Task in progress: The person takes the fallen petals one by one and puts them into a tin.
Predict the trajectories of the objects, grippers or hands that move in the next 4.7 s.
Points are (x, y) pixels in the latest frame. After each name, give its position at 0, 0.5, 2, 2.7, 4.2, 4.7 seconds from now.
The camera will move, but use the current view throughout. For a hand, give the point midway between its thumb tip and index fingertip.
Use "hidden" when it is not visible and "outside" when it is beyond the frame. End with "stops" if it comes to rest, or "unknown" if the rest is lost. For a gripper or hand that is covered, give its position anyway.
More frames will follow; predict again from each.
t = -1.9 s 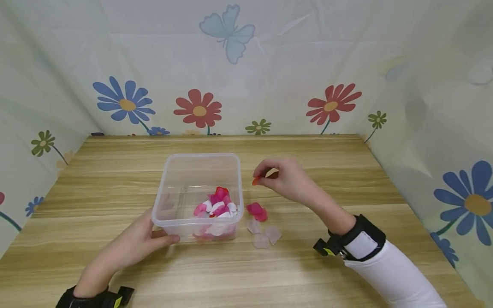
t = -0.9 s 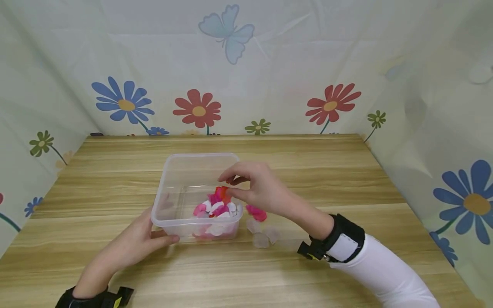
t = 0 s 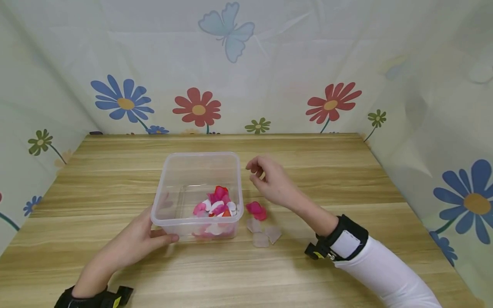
magenta petal: (253, 207) (253, 207) (256, 197) (252, 179) (225, 199) (225, 199)
right hand: (253, 173) (252, 203) (257, 196) (254, 177) (237, 175) (258, 177)

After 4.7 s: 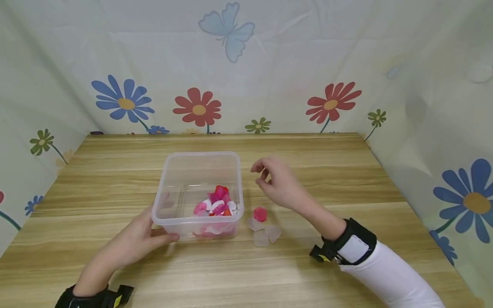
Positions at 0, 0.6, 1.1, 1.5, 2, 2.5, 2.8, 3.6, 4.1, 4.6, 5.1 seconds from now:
coral pink petal: (260, 214) (260, 214) (259, 212) (260, 214) (259, 208) (259, 192) (256, 182) (229, 188) (228, 212) stops
right hand: (258, 176) (259, 208) (263, 213) (263, 214) (262, 208) (263, 193) (262, 182) (237, 188) (237, 181) (252, 195) (252, 214)

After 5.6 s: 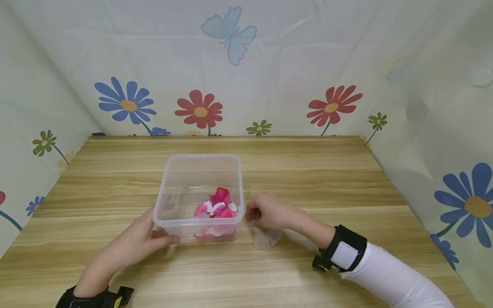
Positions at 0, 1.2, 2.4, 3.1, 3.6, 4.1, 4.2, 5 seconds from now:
pale pink petal: (252, 223) (250, 177) (225, 204) stops
pale pink petal: (274, 236) (274, 236) (274, 236) (274, 236) (274, 236) (272, 234) (272, 233) (269, 205)
right hand: (256, 220) (252, 176) (245, 169) (267, 208) (273, 227) (274, 231) (274, 230) (270, 207)

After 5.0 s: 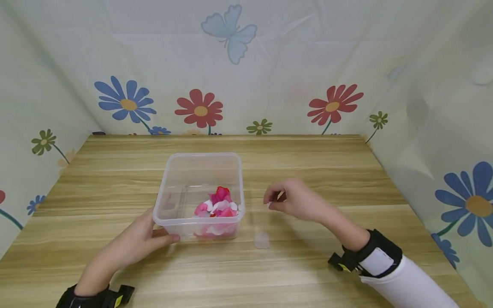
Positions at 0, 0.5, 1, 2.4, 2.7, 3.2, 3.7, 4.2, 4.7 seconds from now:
clear plastic container: (200, 196) (200, 196) (200, 196) (200, 196) (200, 196) (200, 196) (203, 196) (208, 196) (219, 197)
pale pink petal: (269, 204) (259, 182) (241, 187) hidden hidden hidden hidden hidden hidden
pale pink petal: (262, 240) (262, 240) (262, 240) (262, 240) (262, 240) (262, 240) (259, 239) (272, 207) (264, 191)
left hand: (187, 214) (187, 214) (187, 215) (185, 211) (185, 212) (185, 211) (188, 213) (193, 215) (202, 218)
right hand: (271, 206) (261, 183) (241, 188) (255, 187) (260, 215) (261, 236) (262, 239) (272, 208) (267, 190)

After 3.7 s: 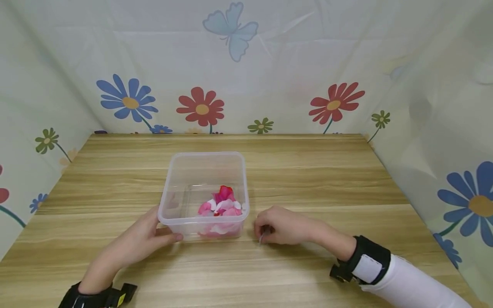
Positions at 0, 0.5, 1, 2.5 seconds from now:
clear plastic container: (205, 195) (210, 195) (220, 196) (243, 197)
pale pink petal: (261, 238) (274, 205) (267, 190) hidden
left hand: (190, 212) (195, 214) (203, 216) (223, 218)
right hand: (264, 237) (273, 207) (269, 189) (258, 186)

